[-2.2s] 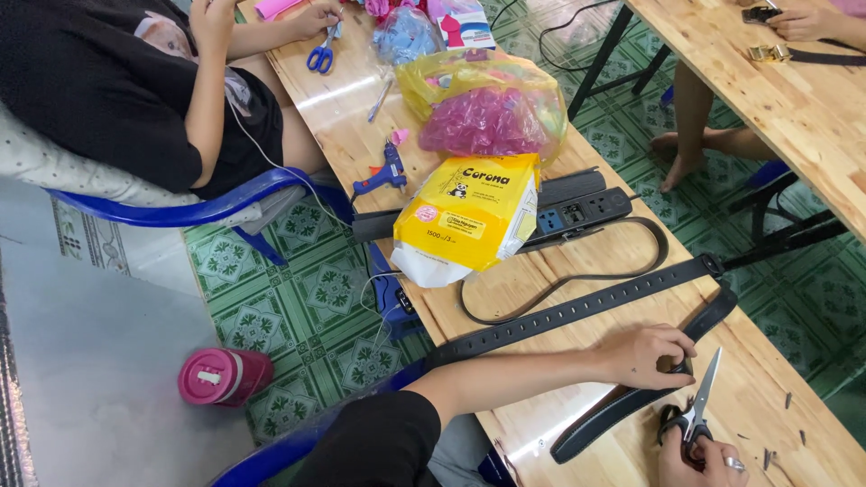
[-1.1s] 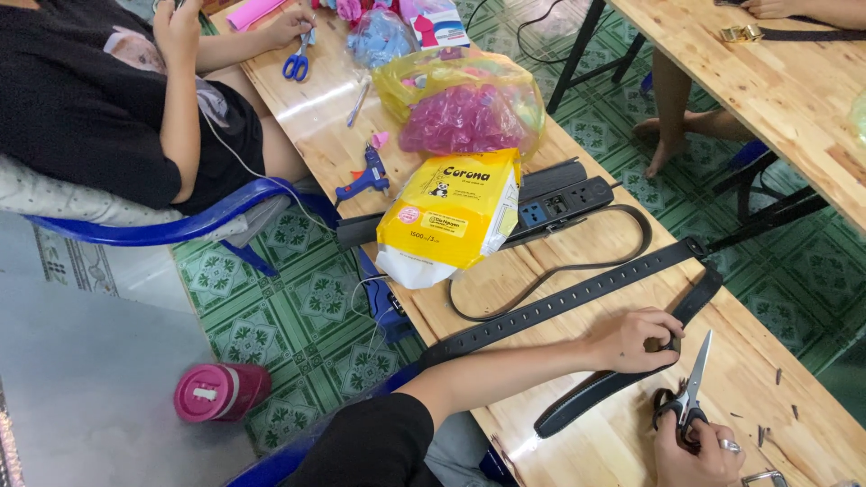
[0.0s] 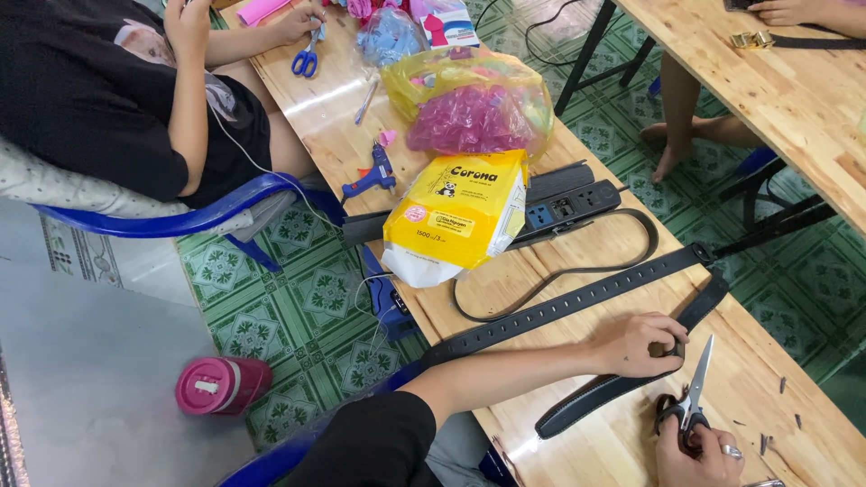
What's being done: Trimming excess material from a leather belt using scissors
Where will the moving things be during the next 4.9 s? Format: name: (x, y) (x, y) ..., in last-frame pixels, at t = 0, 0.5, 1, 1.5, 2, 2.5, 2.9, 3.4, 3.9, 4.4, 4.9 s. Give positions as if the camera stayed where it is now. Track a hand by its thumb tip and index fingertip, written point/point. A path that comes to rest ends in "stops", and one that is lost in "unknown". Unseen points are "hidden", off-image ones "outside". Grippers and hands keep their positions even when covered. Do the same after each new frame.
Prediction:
black leather belt with stitched edges: (660, 348) (659, 348) (658, 349) (660, 349) (662, 349) (668, 338) (663, 331) (668, 336) (671, 321) stops
left hand: (679, 360)/(657, 363) (679, 360)/(653, 360) (678, 358)/(653, 359) (680, 359)/(656, 361) (683, 357)/(661, 361) (692, 338)/(677, 334) (680, 332)/(680, 321) (684, 340)/(684, 327) (682, 329)/(685, 324) (678, 321)/(688, 319) (676, 322)/(686, 319)

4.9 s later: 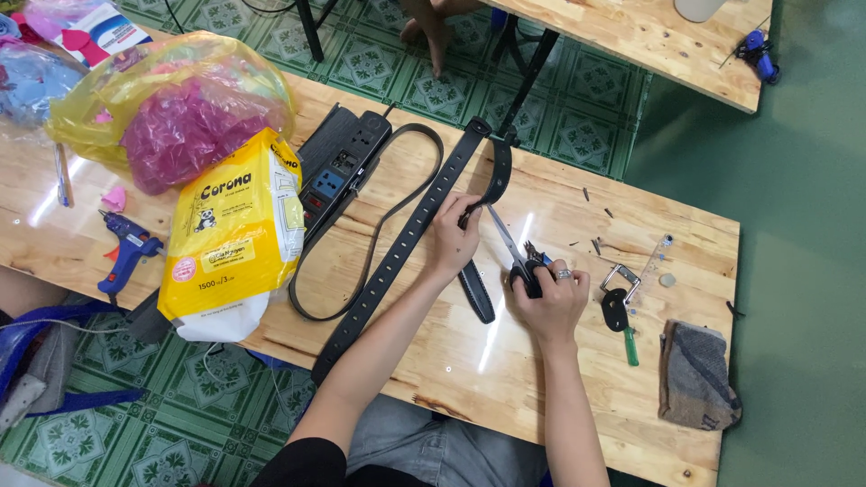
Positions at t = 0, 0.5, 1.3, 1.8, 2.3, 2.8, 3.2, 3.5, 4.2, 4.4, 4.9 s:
black leather belt with stitched edges: (474, 207) (479, 210) (474, 206) (477, 203) (477, 204) (477, 205) (477, 206) (484, 206) (490, 213) stops
black-handled scissors: (521, 262) (517, 264) (532, 257) (522, 263) (522, 261) (521, 260) (524, 260) (530, 259) (539, 259) stops
left hand: (477, 206)/(481, 200) (476, 212)/(485, 207) (482, 209)/(484, 200) (481, 206)/(485, 199) (486, 207)/(490, 202) (487, 208)/(489, 201) (489, 209)/(492, 204) (487, 211)/(492, 206) (489, 217)/(495, 212) stops
right hand: (522, 279)/(534, 276) (519, 281)/(529, 279) (527, 278)/(537, 284) (524, 278)/(538, 275) (520, 279)/(534, 277) (518, 278)/(533, 276) (523, 277)/(537, 276) (530, 275)/(544, 274) (541, 276)/(555, 276) stops

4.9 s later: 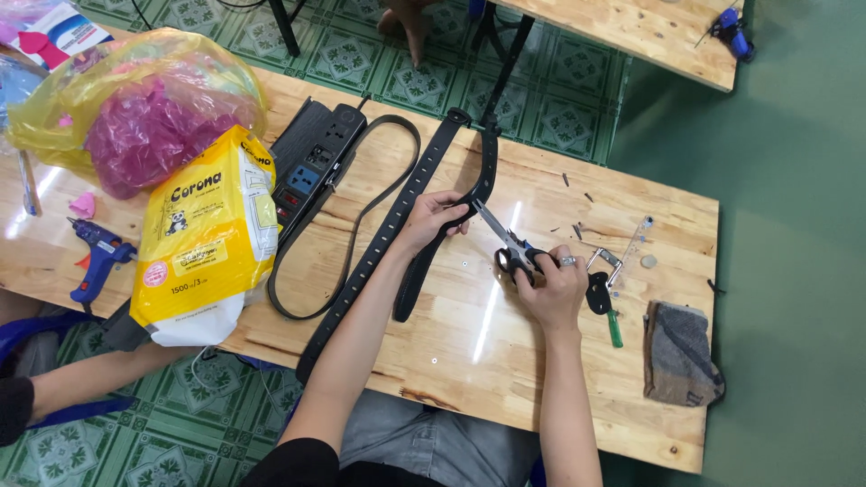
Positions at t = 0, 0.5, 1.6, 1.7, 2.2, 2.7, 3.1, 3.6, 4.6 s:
black leather belt with stitched edges: (467, 204) (465, 207) (444, 236) (444, 236) (442, 237) (444, 237) (444, 236) (444, 239) (431, 228)
black-handled scissors: (518, 248) (514, 250) (542, 253) (542, 252) (544, 248) (546, 247) (546, 247) (545, 250) (557, 260)
left hand: (468, 208)/(474, 203) (468, 210)/(472, 205) (454, 221)/(453, 231) (454, 223)/(455, 232) (453, 224)/(453, 231) (456, 223)/(457, 230) (453, 221)/(455, 227) (455, 224)/(456, 231) (442, 218)/(436, 216)
right hand: (520, 266)/(534, 267) (520, 268)/(534, 268) (536, 268)/(550, 269) (536, 269)/(548, 269) (538, 265)/(552, 263) (540, 266)/(554, 262) (540, 266)/(554, 263) (542, 266)/(554, 262) (538, 259)/(544, 258)

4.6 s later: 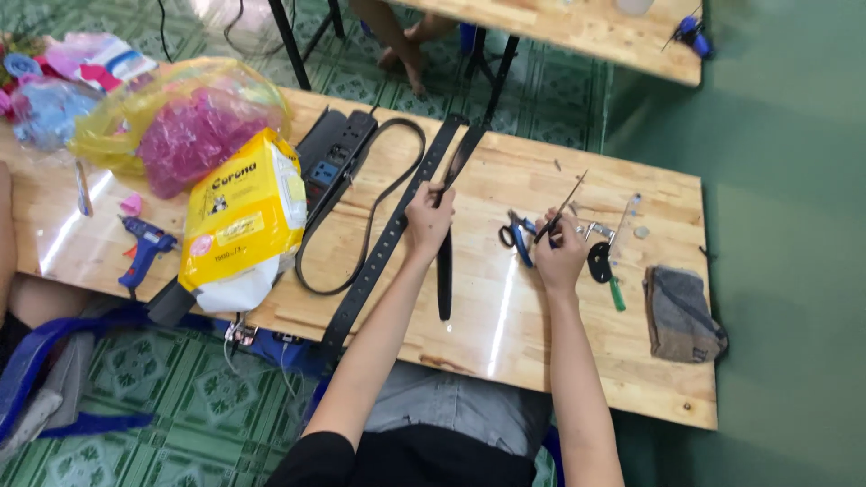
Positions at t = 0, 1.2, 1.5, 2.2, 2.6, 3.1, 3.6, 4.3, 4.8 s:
black leather belt with stitched edges: (441, 200) (458, 199) (459, 201) (460, 200) (461, 200) (457, 203) (463, 241) (448, 235) (445, 235)
black-handled scissors: (556, 216) (509, 226) (508, 227) (509, 227) (513, 225) (524, 220) (557, 212) (554, 219) (543, 219)
left hand: (451, 190)/(445, 190) (457, 182)/(461, 189) (459, 185)/(462, 195) (457, 183)/(461, 192) (459, 184)/(465, 191) (462, 186)/(462, 189) (473, 257)/(470, 241) (396, 370)/(392, 367) (392, 378)/(386, 369)
right hand: (539, 218)/(544, 216) (514, 242)/(528, 242) (513, 242)/(528, 241) (512, 243)/(526, 242) (513, 243)/(528, 240) (526, 234)/(536, 233) (552, 226)/(565, 226) (551, 229)/(563, 226) (544, 231)/(554, 225)

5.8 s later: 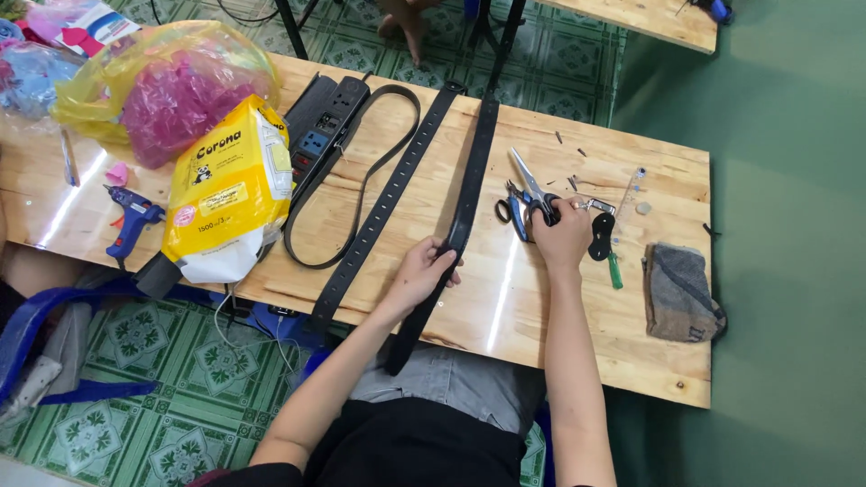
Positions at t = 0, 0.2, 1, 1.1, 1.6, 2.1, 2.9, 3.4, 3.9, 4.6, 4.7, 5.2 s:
black leather belt with stitched edges: (463, 223) (449, 208) (491, 138) (491, 139) (491, 132) (484, 145) (487, 159) (486, 158) (485, 157) (479, 149) stops
black-handled scissors: (537, 195) (546, 191) (558, 151) (541, 151) (552, 151) (548, 158) (552, 163) (556, 169) (542, 183) (531, 189) stops
left hand: (454, 252)/(454, 249) (450, 216)/(448, 214) (488, 118)/(493, 126) (477, 112)/(495, 121) (482, 117)/(494, 119) (477, 123)/(497, 131) (484, 141)/(492, 142) (484, 141)/(493, 144) (484, 138)/(492, 140) (479, 141)/(486, 141) (480, 143)/(486, 141) (484, 141)/(490, 134)
right hand: (538, 214)/(551, 207) (544, 210)/(558, 203) (552, 164)/(551, 165) (535, 165)/(540, 168) (548, 166)/(551, 166) (543, 175)/(547, 175) (549, 177)/(549, 178) (531, 186)/(540, 188) (539, 194)/(548, 195) (536, 202)/(546, 203) stops

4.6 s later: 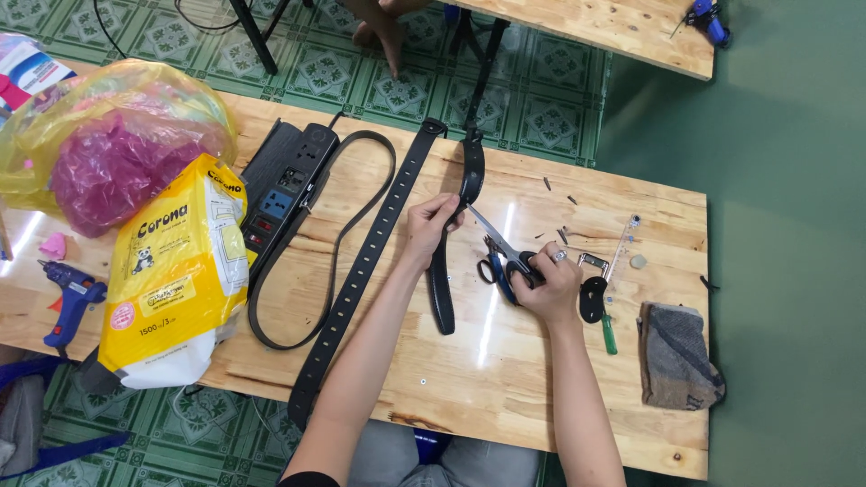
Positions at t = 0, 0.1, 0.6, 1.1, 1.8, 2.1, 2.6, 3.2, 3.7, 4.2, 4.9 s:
black-handled scissors: (514, 256) (515, 257) (518, 257) (518, 260) (518, 260) (516, 258) (516, 248) (522, 236) (524, 242) (529, 236) (513, 251)
left hand: (457, 198)/(464, 197) (458, 200)/(465, 197) (462, 201)/(469, 192) (473, 208)/(476, 195) (474, 209)/(479, 197) (475, 209)/(479, 198) (465, 203)/(472, 196) stops
right hand: (521, 269)/(532, 273) (522, 269)/(532, 274) (522, 270)/(534, 275) (525, 278)/(537, 283) (519, 275)/(533, 279) (526, 277)/(532, 281) (511, 262)/(535, 254) (523, 258)/(552, 230) (528, 263)/(543, 249) (526, 264)/(553, 248) (534, 247)/(526, 262)

